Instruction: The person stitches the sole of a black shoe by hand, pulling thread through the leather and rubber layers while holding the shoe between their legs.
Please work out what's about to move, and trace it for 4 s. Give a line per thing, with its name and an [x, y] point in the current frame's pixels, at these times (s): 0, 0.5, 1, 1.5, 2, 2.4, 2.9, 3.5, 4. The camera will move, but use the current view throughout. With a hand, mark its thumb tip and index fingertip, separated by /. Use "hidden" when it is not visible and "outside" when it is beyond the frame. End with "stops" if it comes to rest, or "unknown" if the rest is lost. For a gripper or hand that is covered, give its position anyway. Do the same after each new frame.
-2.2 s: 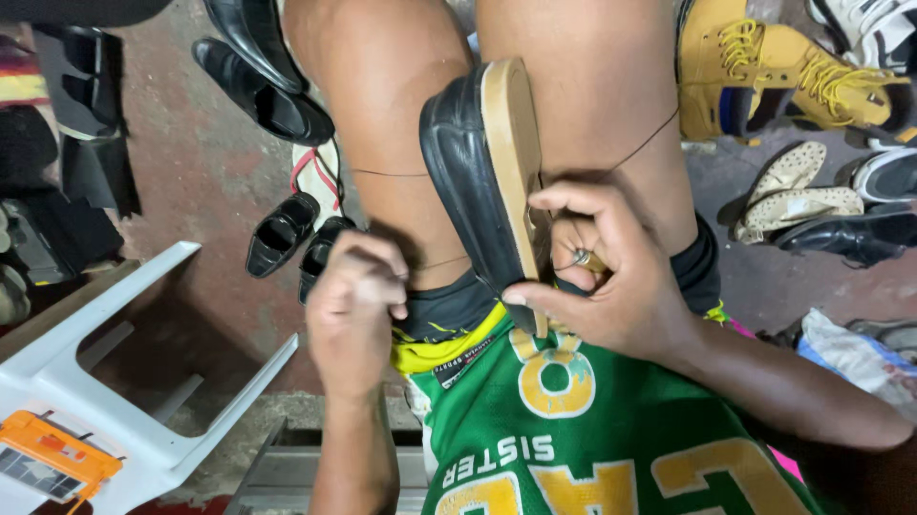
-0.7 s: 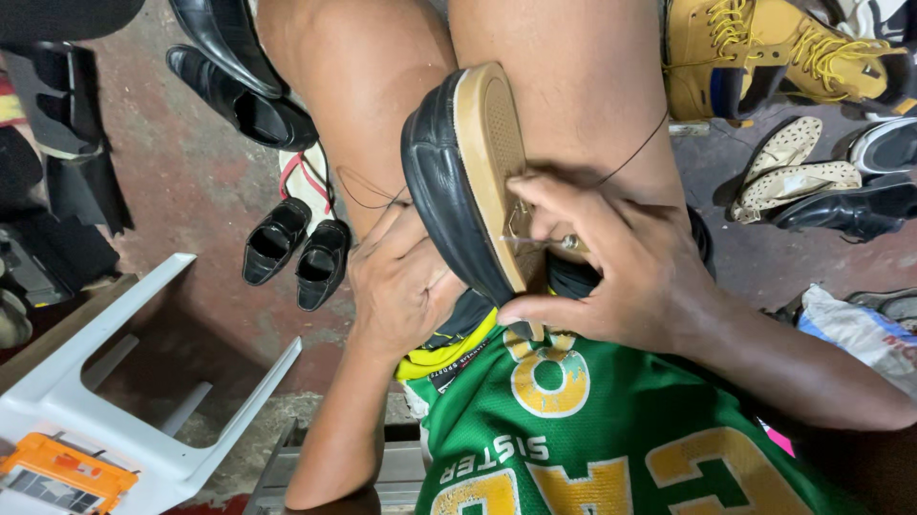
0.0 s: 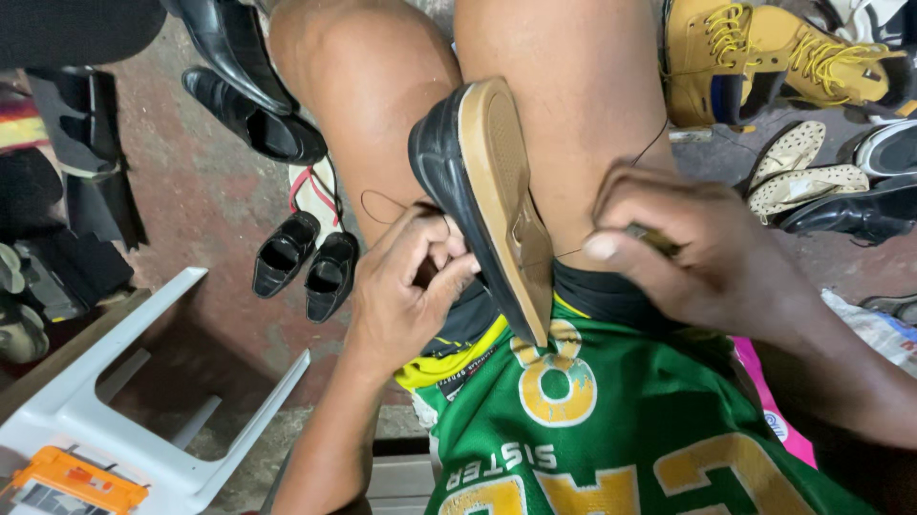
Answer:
black leather shoe with tan sole: [487, 200] [488, 196] [500, 205] [464, 228] [460, 232] [465, 226] [472, 222] stops
stitching awl with wooden handle: [642, 236] hidden hidden hidden [502, 285] [504, 269] [522, 255] [516, 259] [588, 236]
black stitching thread: [645, 149] [623, 108] [629, 86] [629, 160] [602, 159] [602, 159] [602, 159] [593, 145] [596, 149]
left hand: [476, 258]/[450, 252] [494, 263]/[478, 248] [486, 266]/[457, 260] [449, 278]/[437, 238] [450, 287]/[434, 239] [462, 285]/[443, 223] [493, 281]/[473, 223] [491, 293]/[495, 263] [361, 283]/[369, 291]
right hand: [588, 251]/[600, 252] [570, 194]/[582, 227] [559, 157]/[575, 191] [650, 211]/[613, 185] [555, 311]/[510, 275] [568, 296]/[521, 261] [572, 261]/[529, 247] [541, 257]/[531, 255] [556, 254]/[546, 244]

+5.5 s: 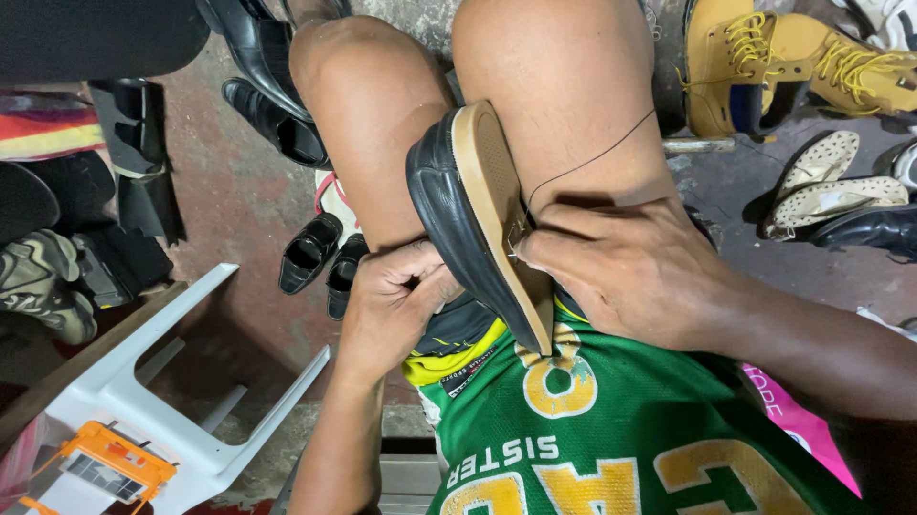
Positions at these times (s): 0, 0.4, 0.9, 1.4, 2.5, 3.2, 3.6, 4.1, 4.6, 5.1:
black leather shoe with tan sole: [479, 219] [484, 219] [489, 215] [468, 213] [491, 204] [483, 199] [489, 195] [484, 203] [482, 209] [471, 231]
stitching awl with wooden handle: [516, 253] [528, 250] hidden hidden hidden [577, 249] [582, 242] [573, 252] [535, 263] [496, 274]
black stitching thread: [599, 154] [596, 159] [594, 152] [591, 145] [605, 147] [600, 141] [578, 136] [608, 135] [596, 151] [614, 161]
left hand: [462, 267]/[470, 258] [466, 270]/[474, 261] [473, 267]/[483, 255] [461, 263]/[439, 268] [471, 251]/[450, 268] [270, 266]/[269, 308] [444, 269]/[439, 247] [231, 261]/[244, 269] [474, 273]/[456, 279] [433, 283]/[445, 240]
right hand: [550, 272]/[530, 251] [562, 265]/[550, 244] [533, 276]/[575, 233] [633, 191]/[690, 186] [720, 224]/[750, 229] [522, 304]/[563, 254] [525, 295]/[568, 247] [520, 303]/[557, 255] [589, 253]/[579, 243] [543, 290]/[515, 262]

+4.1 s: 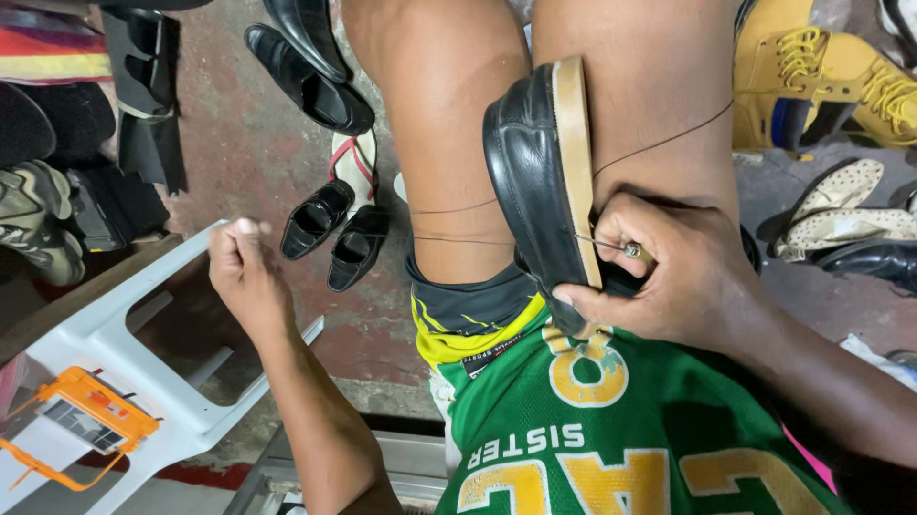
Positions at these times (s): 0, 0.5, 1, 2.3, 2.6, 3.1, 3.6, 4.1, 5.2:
black leather shoe with tan sole: [545, 189] [551, 197] [546, 216] [554, 204] [552, 198] [559, 193] [554, 195] [558, 190] [607, 177]
stitching awl with wooden handle: [632, 250] [594, 256] [555, 262] hidden hidden hidden [579, 241] [583, 240] hidden
black stitching thread: [662, 142] [680, 148] [697, 162] [704, 151] [683, 149] [692, 147] [680, 155] [699, 147] [668, 172]
left hand: [253, 218]/[264, 227] [522, 260]/[501, 264] [485, 264]/[497, 222] [546, 280]/[544, 249] [477, 269]/[466, 273] [490, 227]/[512, 227] [528, 249]/[535, 235] [526, 244]/[537, 240] [567, 278]/[518, 231]
right hand: [566, 296]/[615, 251] [653, 253]/[641, 242] [600, 285]/[576, 252] [592, 262]/[593, 249] [628, 258]/[599, 248] [629, 257]/[598, 240] [623, 284]/[595, 243] [605, 266]/[610, 235] [675, 255]/[751, 244]

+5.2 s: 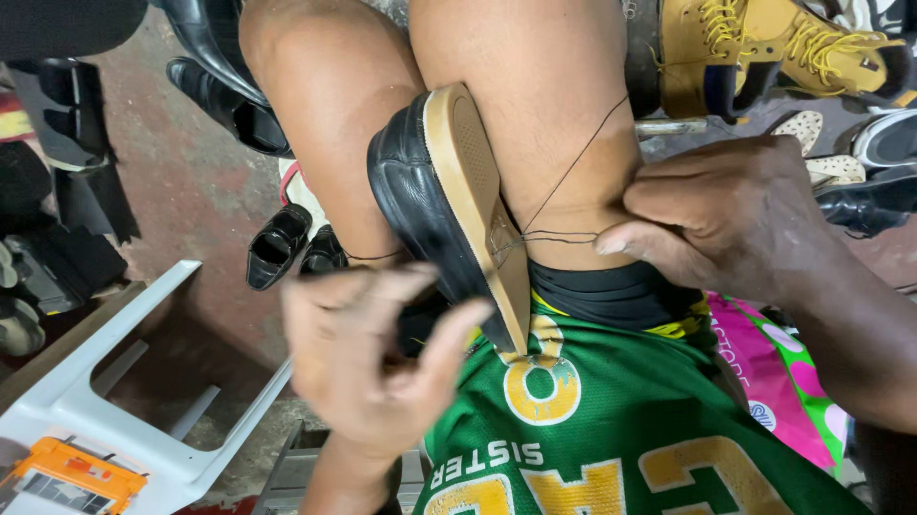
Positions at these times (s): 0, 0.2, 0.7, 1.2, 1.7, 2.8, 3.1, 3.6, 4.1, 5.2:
black leather shoe with tan sole: [451, 212] [451, 212] [451, 212] [451, 212] [464, 194] [444, 194] [449, 185] [456, 190] [455, 195] [454, 203]
stitching awl with wooden handle: hidden hidden hidden [602, 248] [561, 287] [567, 267] [568, 263] [559, 241] [552, 240] [550, 251]
black stitching thread: [576, 160] [584, 152] [591, 153] [620, 134] [636, 182] [594, 206] [601, 172] [617, 136] [618, 148] [620, 161]
left hand: [480, 292]/[413, 257] [560, 276]/[535, 246] [542, 279]/[527, 258] [480, 277]/[456, 260] [539, 301]/[508, 209] [553, 307]/[479, 201] [553, 294]/[467, 187] [415, 275]/[412, 273] [405, 264]/[367, 284] [470, 269]/[437, 287]
right hand: [597, 243]/[669, 220] [589, 258]/[657, 230] [567, 253]/[641, 223] [543, 292]/[541, 228] [538, 309]/[530, 286] [637, 151]/[616, 110] [618, 251]/[597, 207] [496, 308]/[509, 192] [488, 287]/[504, 138] [496, 343]/[521, 189]

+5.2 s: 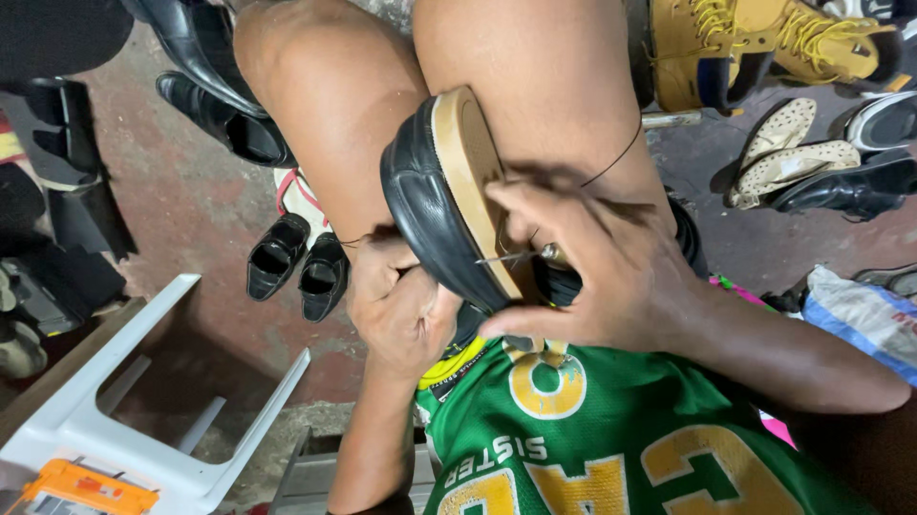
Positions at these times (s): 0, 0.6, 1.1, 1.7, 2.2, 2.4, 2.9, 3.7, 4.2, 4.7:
black leather shoe with tan sole: [451, 207] [465, 214] [468, 227] [469, 213] [446, 238] [444, 231] [447, 212] [460, 220] [461, 216] [476, 195]
stitching awl with wooden handle: [549, 253] [566, 260] [580, 253] [600, 242] [470, 278] [461, 273] [493, 238] [500, 250] [544, 224] [589, 199]
black stitching thread: [616, 159] [630, 154] [615, 145] [636, 122] [583, 145] [583, 145] [583, 145] [569, 130] [584, 115] [393, 248]
left hand: [469, 272]/[437, 291] [452, 273]/[452, 246] [488, 279]/[473, 259] [477, 264]/[461, 221] [399, 275]/[406, 207] [404, 274]/[408, 213] [424, 282]/[427, 215] [469, 289]/[480, 249] [480, 286]/[484, 254] [230, 286]/[247, 286]
right hand: [499, 345]/[518, 193] [548, 283]/[574, 260] [564, 221]/[571, 250] [604, 190]/[556, 224] [536, 295]/[488, 267] [525, 291]/[474, 261] [552, 252]/[510, 220] [535, 251]/[507, 243] [508, 244]/[514, 238] [543, 226]/[526, 217]

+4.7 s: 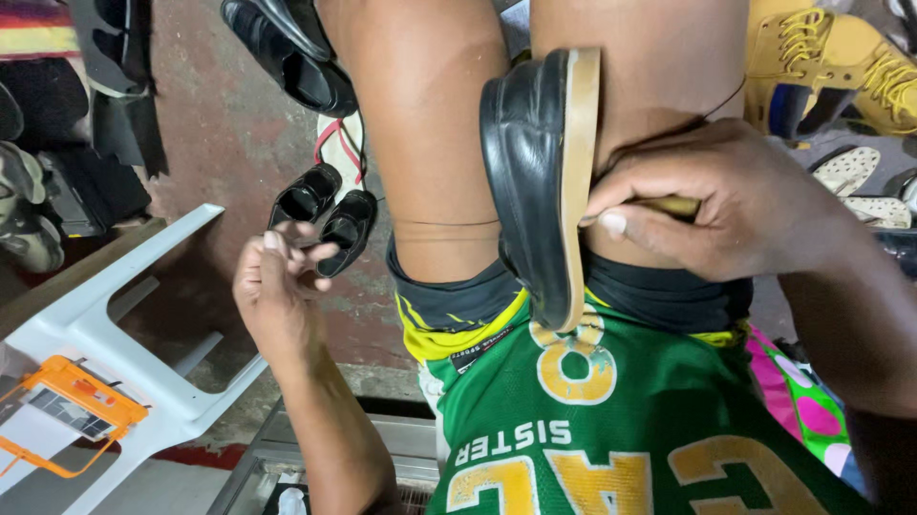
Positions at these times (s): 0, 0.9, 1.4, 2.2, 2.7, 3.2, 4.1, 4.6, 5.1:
black leather shoe with tan sole: [542, 183] [526, 177] [515, 191] [523, 188] [531, 181] [530, 192] [518, 188] [524, 178] [528, 186]
stitching awl with wooden handle: [662, 206] [653, 212] [559, 223] hidden hidden hidden [640, 280] [578, 239] [642, 267]
black stitching thread: [444, 223] [720, 111] [695, 121] [709, 111] [618, 192] [622, 213] [537, 237] [526, 220] [573, 280]
left hand: [267, 236]/[283, 239] [427, 199]/[459, 202] [485, 228]/[497, 221] [506, 234]/[517, 231] [515, 243]/[508, 228] [534, 262]/[474, 223] [482, 243]/[463, 165] [494, 228]/[475, 163] [585, 298]/[572, 201]
right hand: [607, 226]/[590, 214] [595, 224]/[576, 207] [590, 243]/[571, 215] [583, 240]/[608, 219] [596, 233]/[683, 202] [673, 227]/[755, 219] [595, 298]/[595, 262] [577, 239]/[574, 211] [593, 301]/[586, 284]

